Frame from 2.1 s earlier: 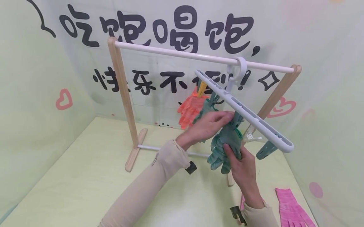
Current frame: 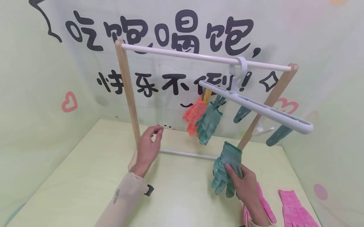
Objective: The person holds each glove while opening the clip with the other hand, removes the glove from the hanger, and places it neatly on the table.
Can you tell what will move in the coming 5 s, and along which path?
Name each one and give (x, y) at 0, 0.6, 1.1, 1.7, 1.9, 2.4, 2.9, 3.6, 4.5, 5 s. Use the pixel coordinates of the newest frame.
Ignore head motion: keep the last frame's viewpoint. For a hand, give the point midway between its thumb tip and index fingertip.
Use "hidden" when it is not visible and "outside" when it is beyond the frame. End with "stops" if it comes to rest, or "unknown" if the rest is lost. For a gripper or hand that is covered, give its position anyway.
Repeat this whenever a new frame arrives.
green knit glove: (227, 169) (225, 175) (222, 182) (216, 193) (215, 197) stops
left hand: (158, 129) (132, 134) (133, 130) (137, 132) (136, 132) (137, 132) (136, 132) (136, 132) (137, 132) (134, 143)
right hand: (222, 164) (219, 170) (215, 176) (210, 183) (211, 186) (214, 189) (205, 198) stops

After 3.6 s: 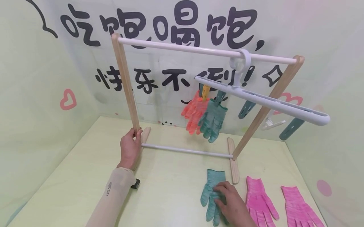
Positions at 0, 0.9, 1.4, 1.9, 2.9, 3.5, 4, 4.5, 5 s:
green knit glove: (213, 120) (213, 120) (213, 120) (213, 120) (218, 124) (209, 129) (208, 131) stops
left hand: (136, 130) (137, 129) (134, 141) (163, 131) (207, 115) (203, 123) (201, 124) stops
right hand: (207, 195) (208, 195) (208, 195) (208, 195) (208, 195) (207, 195) (210, 188) (222, 137) (215, 109)

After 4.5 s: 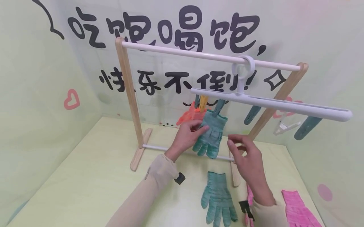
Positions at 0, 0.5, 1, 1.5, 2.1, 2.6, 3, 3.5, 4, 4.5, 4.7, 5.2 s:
green knit glove: (210, 133) (210, 135) (211, 137) (202, 147) (183, 176) (181, 185) (179, 186) stops
left hand: (203, 127) (204, 128) (204, 129) (195, 139) (178, 164) (175, 172) (173, 173) (172, 175) stops
right hand: (223, 139) (217, 111) (214, 107) (213, 106) (213, 107) (215, 107) (218, 115) (233, 130) (244, 141) (238, 139) stops

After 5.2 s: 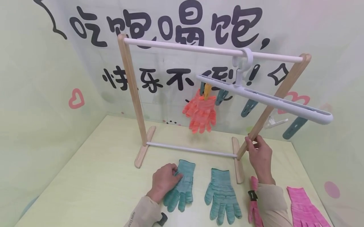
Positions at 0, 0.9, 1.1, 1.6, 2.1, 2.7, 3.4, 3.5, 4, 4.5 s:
orange knit glove: (203, 115) (203, 115) (203, 115) (203, 115) (203, 115) (203, 115) (207, 113) (207, 113) (202, 123) (198, 127)
left hand: (175, 174) (179, 175) (178, 174) (176, 174) (175, 172) (181, 142) (196, 111) (198, 110) (198, 119) (191, 126)

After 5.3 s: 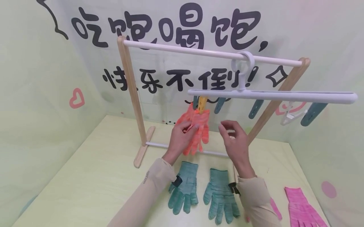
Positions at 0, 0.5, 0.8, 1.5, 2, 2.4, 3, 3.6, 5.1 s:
orange knit glove: (197, 131) (197, 133) (198, 133) (178, 151) (157, 168) (156, 175) (155, 179) stops
gray hanger with clips: (243, 94) (244, 95) (245, 95) (246, 95) (236, 91) stops
left hand: (191, 129) (190, 130) (194, 130) (174, 144) (152, 160) (153, 163) (149, 168) (148, 167) (162, 141)
right hand: (216, 124) (201, 108) (200, 103) (199, 106) (201, 109) (223, 127) (245, 141) stops

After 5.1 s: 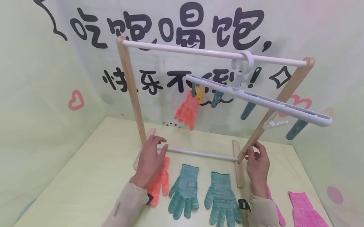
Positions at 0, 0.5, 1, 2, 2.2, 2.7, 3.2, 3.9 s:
orange knit glove: (188, 110) (188, 110) (188, 108) (194, 110) (193, 112) (188, 119) (187, 123) (178, 127)
left hand: (162, 143) (176, 112) (182, 104) (192, 99) (191, 101) (187, 108) (184, 112) (182, 116)
right hand: (245, 143) (244, 143) (245, 144) (244, 144) (244, 143) (245, 144) (245, 145) (221, 140)

